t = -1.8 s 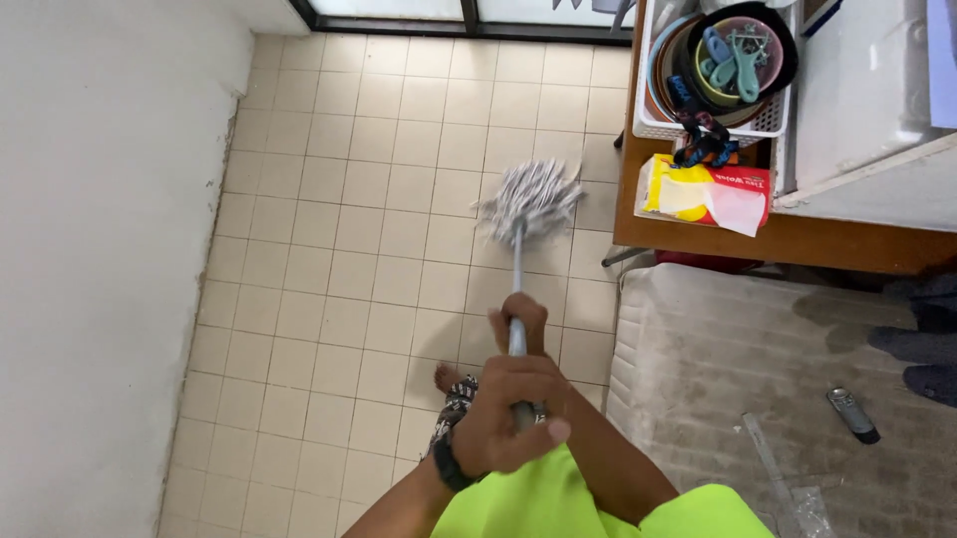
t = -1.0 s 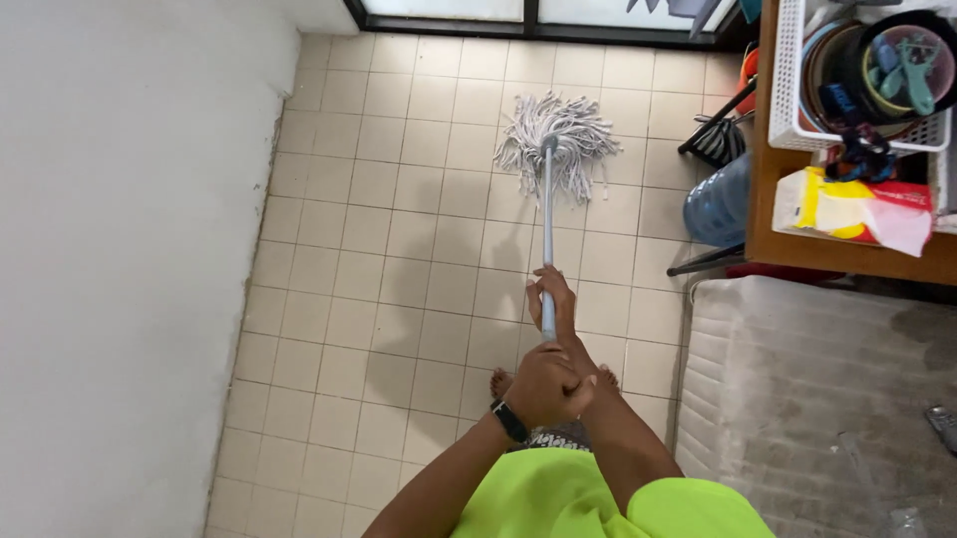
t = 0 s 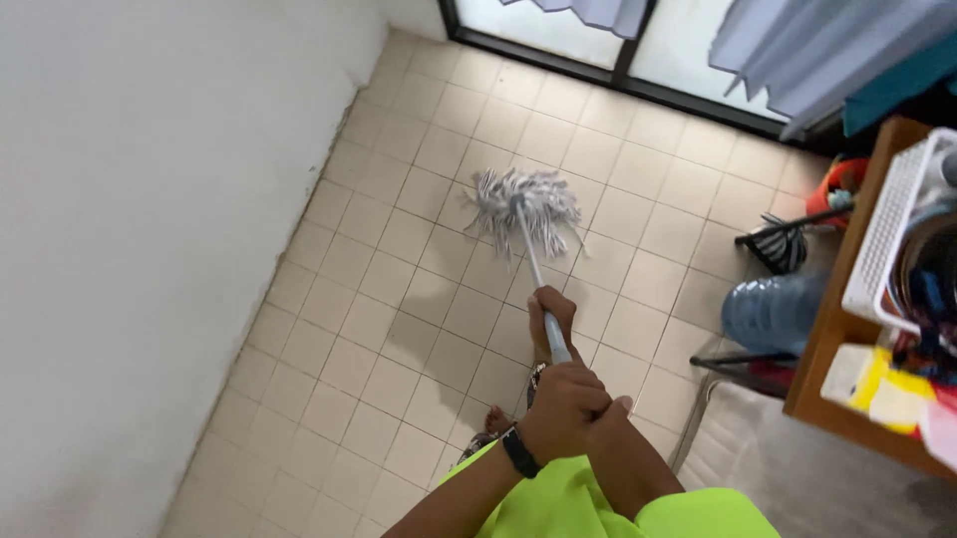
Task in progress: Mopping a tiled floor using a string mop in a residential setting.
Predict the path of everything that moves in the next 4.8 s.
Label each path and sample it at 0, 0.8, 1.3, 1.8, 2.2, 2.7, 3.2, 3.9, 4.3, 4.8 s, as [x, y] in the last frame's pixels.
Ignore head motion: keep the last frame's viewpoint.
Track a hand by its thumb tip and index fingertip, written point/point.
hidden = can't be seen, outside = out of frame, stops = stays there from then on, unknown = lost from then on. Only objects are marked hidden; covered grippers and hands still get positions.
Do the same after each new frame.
string mop with grey handle: [522, 218] [426, 237] [357, 149] [170, 232] [254, 164] [146, 167] [201, 66] outside outside [126, 99]
left hand: [630, 398]/[591, 423] [571, 286]/[539, 335] [372, 264]/[353, 303] [176, 291]/[186, 329] [285, 269]/[261, 301] [131, 229]/[138, 276] [223, 135]/[220, 167] outside [226, 11]/[218, 46] [53, 153]/[56, 202]
right hand: [532, 294]/[540, 317] [463, 281]/[485, 298] [386, 229]/[396, 247] [265, 280]/[266, 296] [312, 237]/[326, 245] [216, 242]/[233, 245] [262, 148]/[272, 154] [166, 34]/[195, 58] [244, 64]/[266, 79] [181, 192]/[197, 206]

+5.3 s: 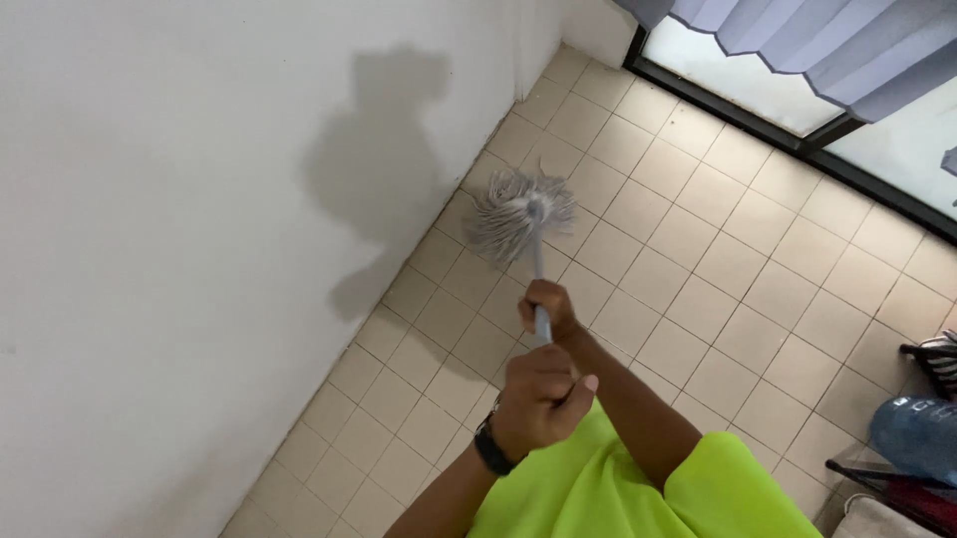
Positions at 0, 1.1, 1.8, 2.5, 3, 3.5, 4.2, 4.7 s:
string mop with grey handle: [534, 224] [816, 246] [769, 421] [879, 442] outside outside outside outside
left hand: [592, 372]/[566, 409] outside/[922, 473] outside outside outside outside outside outside
right hand: [527, 295]/[540, 314] [747, 317]/[756, 340] [711, 466]/[731, 482] [750, 487]/[760, 507] outside outside outside outside

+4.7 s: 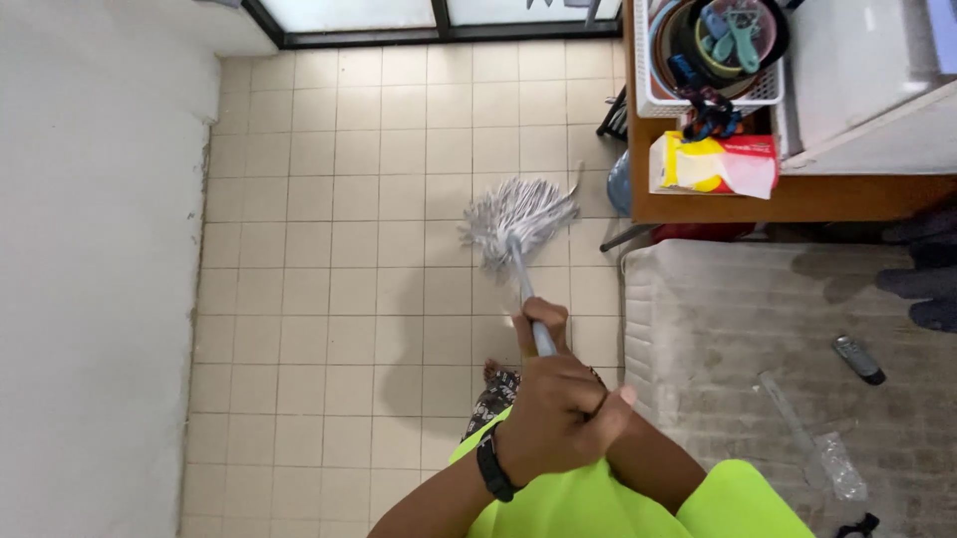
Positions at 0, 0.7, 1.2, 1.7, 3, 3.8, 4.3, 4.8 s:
string mop with grey handle: [514, 244] [628, 124] [670, 107] [677, 279] [644, 121] [558, 106] [485, 177] [460, 126]
left hand: [629, 388]/[569, 425] [667, 256]/[652, 296] [724, 245]/[705, 287] [720, 451]/[668, 480] [662, 288]/[635, 326] [561, 242]/[527, 269] [446, 221]/[393, 240] [471, 289]/[431, 307]
right hand: [520, 319]/[528, 315] [590, 220]/[598, 237] [623, 208]/[626, 226] [608, 337]/[609, 362] [586, 235]/[588, 248] [514, 196]/[520, 213] [460, 245]/[462, 240] [451, 223]/[460, 238]

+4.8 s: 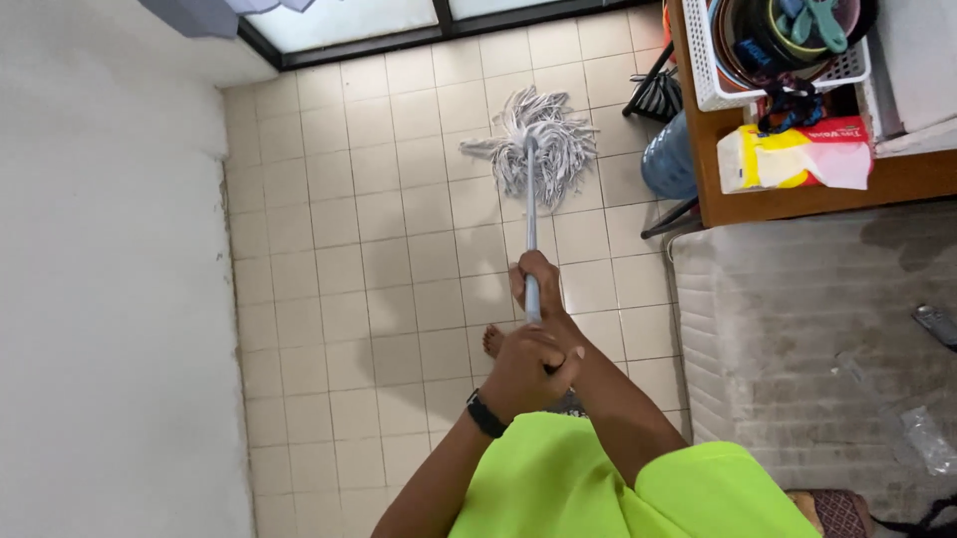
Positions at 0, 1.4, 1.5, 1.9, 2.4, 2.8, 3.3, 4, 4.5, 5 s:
string mop with grey handle: [531, 164] [447, 179] [429, 158] [369, 219] [370, 386] [315, 300] [225, 233] [153, 440] [90, 271] outside
left hand: [575, 351]/[536, 378] [512, 369]/[489, 399] [479, 347]/[457, 380] [372, 398]/[336, 420] outside [351, 472]/[309, 508] [246, 413]/[222, 449] outside [85, 410]/[84, 451] outside
right hand: [520, 261]/[533, 278] [457, 273]/[467, 291] [438, 261]/[447, 279] [387, 292]/[408, 320] [380, 409]/[415, 427] [351, 342]/[373, 355] [290, 309]/[293, 321] [231, 456]/[254, 472] [173, 319]/[178, 325] [36, 363]/[56, 377]

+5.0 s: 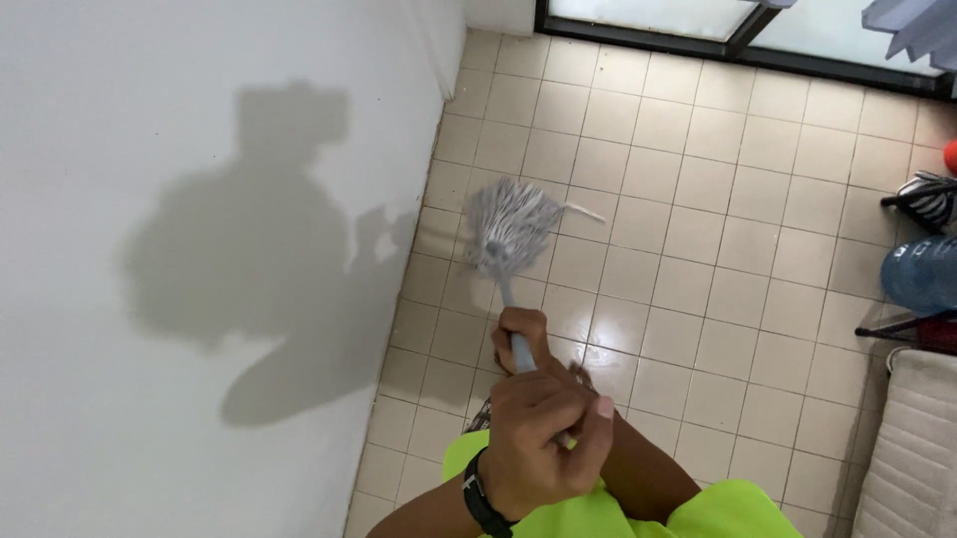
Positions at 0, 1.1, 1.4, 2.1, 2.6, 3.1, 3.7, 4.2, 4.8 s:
string mop with grey handle: [499, 254] [448, 190] [475, 119] [489, 305] [597, 276] [664, 423] [883, 214] outside outside
left hand: [606, 398]/[562, 443] [591, 205]/[596, 257] [608, 202]/[602, 249] [621, 425]/[633, 496] [716, 454]/[698, 495] outside outside outside outside
right hand: [495, 319]/[520, 342] [477, 268]/[509, 262] [510, 216]/[523, 224] [505, 369]/[529, 379] [604, 343]/[613, 353] [649, 446]/[682, 450] [797, 326]/[816, 337] [924, 364]/[953, 377] outside

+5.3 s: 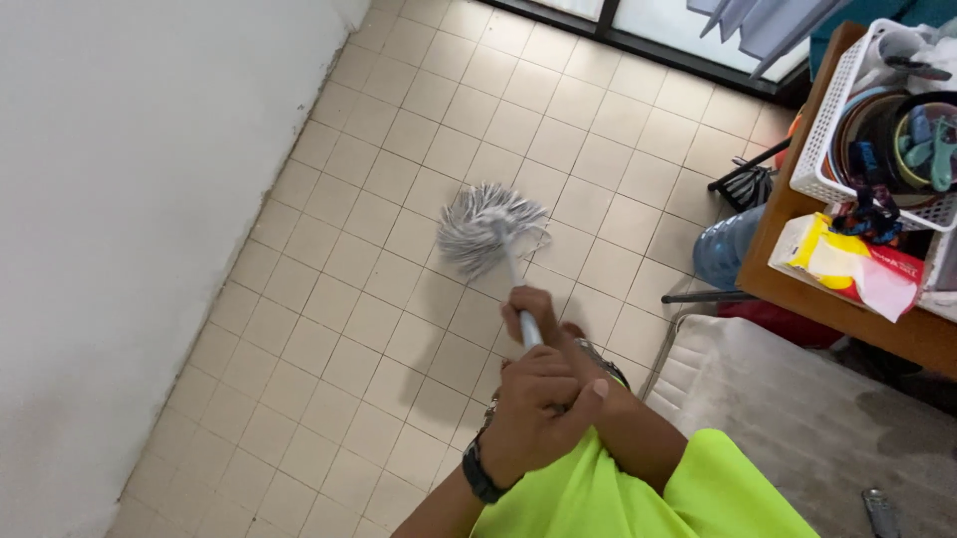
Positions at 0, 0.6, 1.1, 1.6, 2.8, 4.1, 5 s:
string mop with grey handle: [502, 239] [687, 219] [779, 215] [820, 220] [697, 339] [619, 432] [426, 446]
left hand: [603, 379]/[561, 417] [707, 344]/[689, 409] [872, 349]/[821, 383] [859, 252]/[826, 317] [694, 377]/[621, 393] [488, 502]/[426, 497] [259, 520]/[219, 519]
right hand: [502, 299]/[520, 319] [599, 294]/[615, 315] [687, 272]/[697, 294] [672, 262]/[683, 288] [596, 313]/[583, 337] [524, 387]/[519, 401] [403, 408]/[392, 429]

